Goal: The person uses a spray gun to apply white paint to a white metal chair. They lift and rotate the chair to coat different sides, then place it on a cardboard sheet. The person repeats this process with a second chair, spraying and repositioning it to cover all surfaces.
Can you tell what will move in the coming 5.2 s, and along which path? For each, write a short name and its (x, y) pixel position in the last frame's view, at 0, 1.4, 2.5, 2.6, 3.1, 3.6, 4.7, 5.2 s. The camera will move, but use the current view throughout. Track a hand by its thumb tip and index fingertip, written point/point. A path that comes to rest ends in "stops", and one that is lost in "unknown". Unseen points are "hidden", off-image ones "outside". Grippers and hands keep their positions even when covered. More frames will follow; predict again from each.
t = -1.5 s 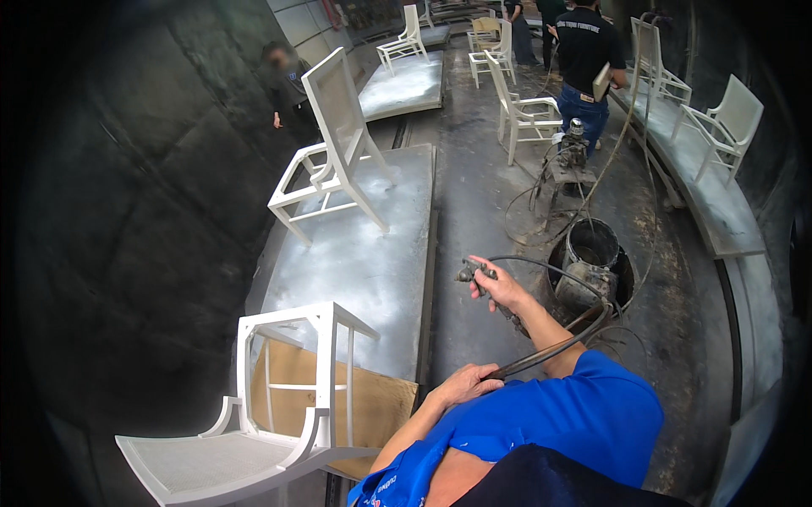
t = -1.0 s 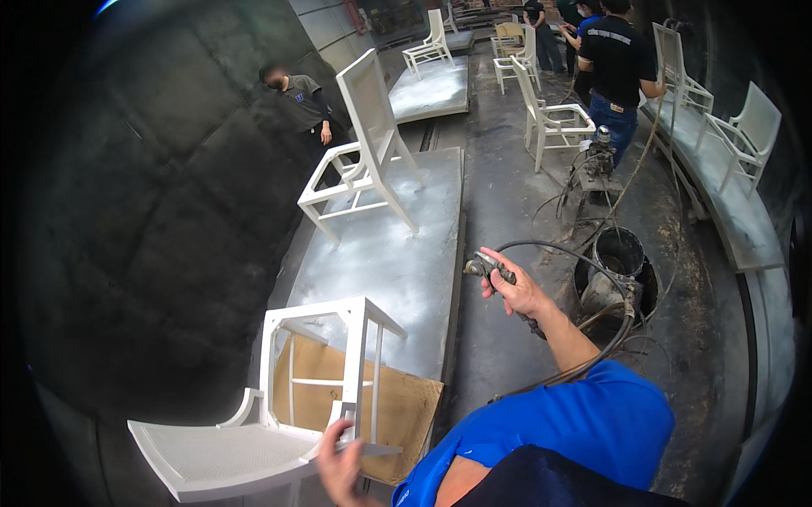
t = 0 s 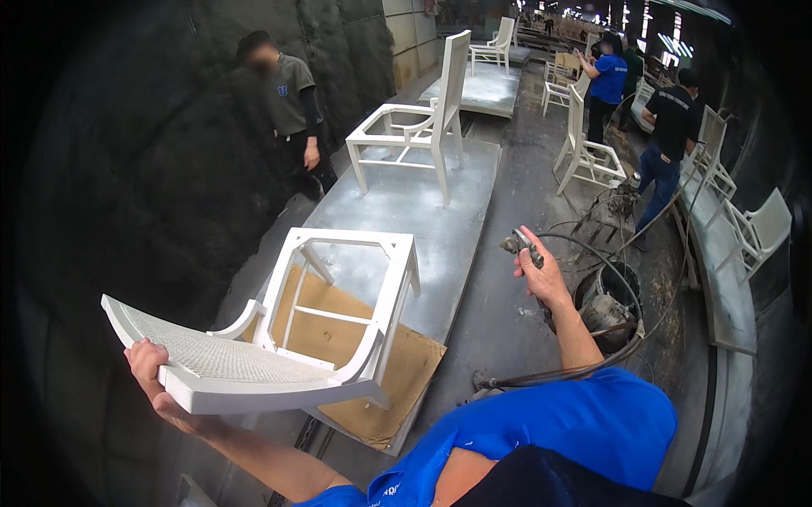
white chair with mesh back: (289, 349) (300, 346) (303, 350) (303, 350) (304, 348) (303, 339) (268, 357) (290, 336)
metal spray gun with hose: (523, 247) (481, 215) (375, 275) (380, 263) (378, 263) (375, 283) (323, 306) (373, 315)
left hand: (155, 411)/(162, 357) (132, 433)/(147, 370) (105, 425)/(128, 394) (104, 424)/(127, 392) (107, 422)/(130, 388) (113, 421)/(135, 380) (178, 399)/(156, 334) (134, 331)/(127, 296)
right hand: (520, 247)/(521, 229) (485, 218)/(474, 199) (373, 284)/(361, 263) (377, 271)/(367, 252) (374, 274)/(363, 253) (372, 295)/(358, 276) (316, 318)/(315, 290) (360, 324)/(367, 292)

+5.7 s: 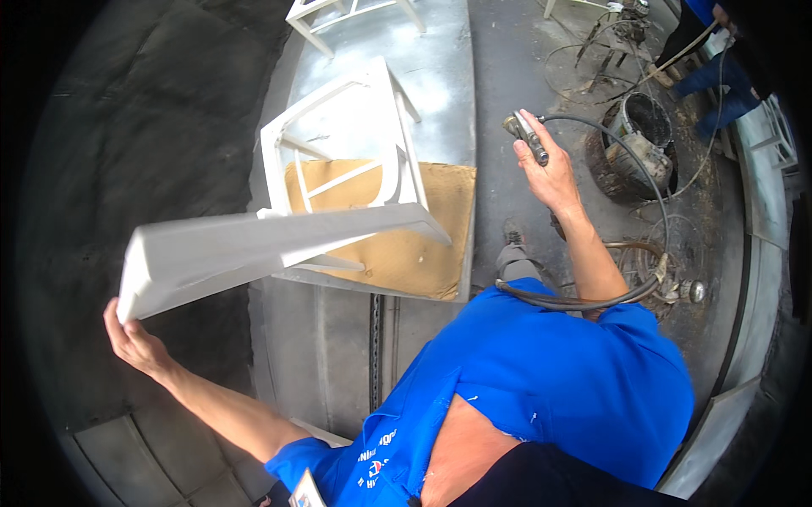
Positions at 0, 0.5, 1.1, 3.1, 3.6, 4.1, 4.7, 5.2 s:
white chair with mesh back: (332, 203) (320, 99) (334, 67) hidden hidden hidden (414, 47) (395, 3)
metal spray gun with hose: (527, 134) (573, 94) (598, 102) (327, 122) (355, 101) (347, 106) (574, 165) (623, 143)
left hand: (123, 314)/(117, 292) (135, 38)/(115, 66) (166, 89)/(160, 96) unknown
right hand: (513, 142)/(520, 113) (566, 98)/(571, 80) (595, 98)/(598, 90) (314, 128)/(320, 100) (338, 110)/(354, 80) (334, 117)/(343, 83) (569, 191)/(556, 142) (625, 147)/(586, 105)

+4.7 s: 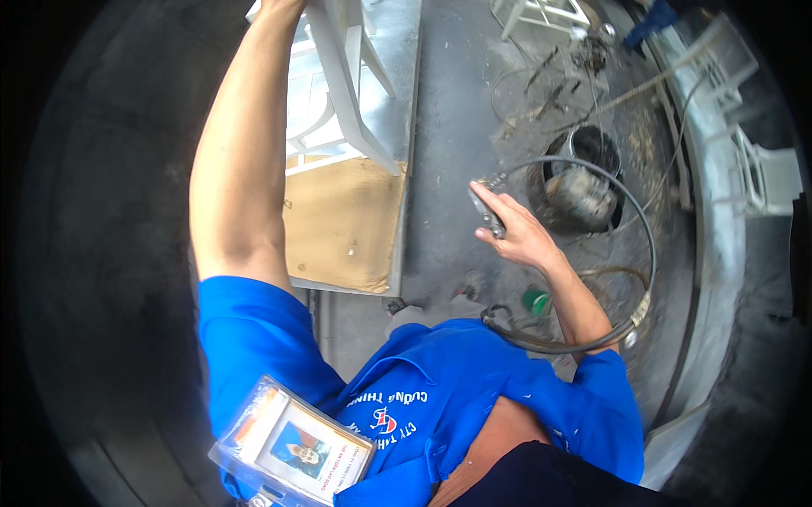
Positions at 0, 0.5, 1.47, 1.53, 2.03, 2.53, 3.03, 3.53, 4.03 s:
white chair with mesh back: (332, 82) (286, 58) (249, 59) (251, 61) (248, 57) (265, 108) (314, 165) (292, 171) (272, 178)
metal spray gun with hose: (488, 210) (547, 192) (428, 58) (422, 53) (385, 25) (382, 40) (378, 60) (373, 85) (338, 102)
left hand: outside outside (126, 91)/(143, 119) (119, 88)/(135, 115) (101, 92)/(107, 113) (106, 207)/(115, 211) (213, 246)/(226, 248) (262, 230)/(258, 238) (256, 232)/(260, 237)
right hand: (479, 235)/(472, 185) (547, 196)/(514, 147) (414, 65)/(399, 44) (403, 66)/(388, 45) (362, 61)/(344, 57) (393, 40)/(384, 43) (404, 73)/(401, 72) (342, 79)/(339, 79) (279, 86)/(294, 88)

